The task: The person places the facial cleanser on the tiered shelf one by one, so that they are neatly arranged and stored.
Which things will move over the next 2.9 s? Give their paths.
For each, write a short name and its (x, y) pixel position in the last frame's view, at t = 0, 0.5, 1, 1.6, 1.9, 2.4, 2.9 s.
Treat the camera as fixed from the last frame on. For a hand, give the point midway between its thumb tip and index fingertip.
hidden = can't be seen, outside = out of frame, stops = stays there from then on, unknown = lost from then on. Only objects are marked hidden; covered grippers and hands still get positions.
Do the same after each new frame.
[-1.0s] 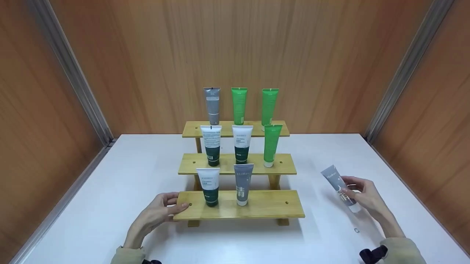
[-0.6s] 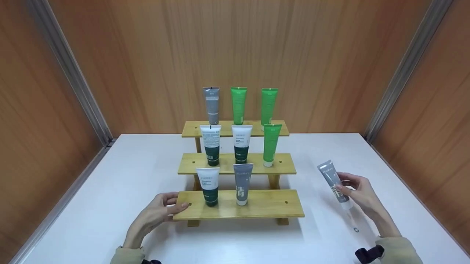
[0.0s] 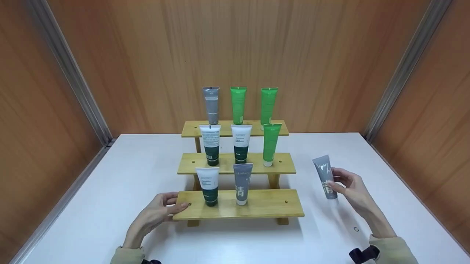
gray facial cleanser tube with white cap: (326, 178) (319, 176) (310, 175) (290, 178) (282, 180) (277, 181) (275, 183)
right hand: (323, 176) (316, 174) (306, 172) (287, 175) (278, 177) (273, 179) (271, 181)

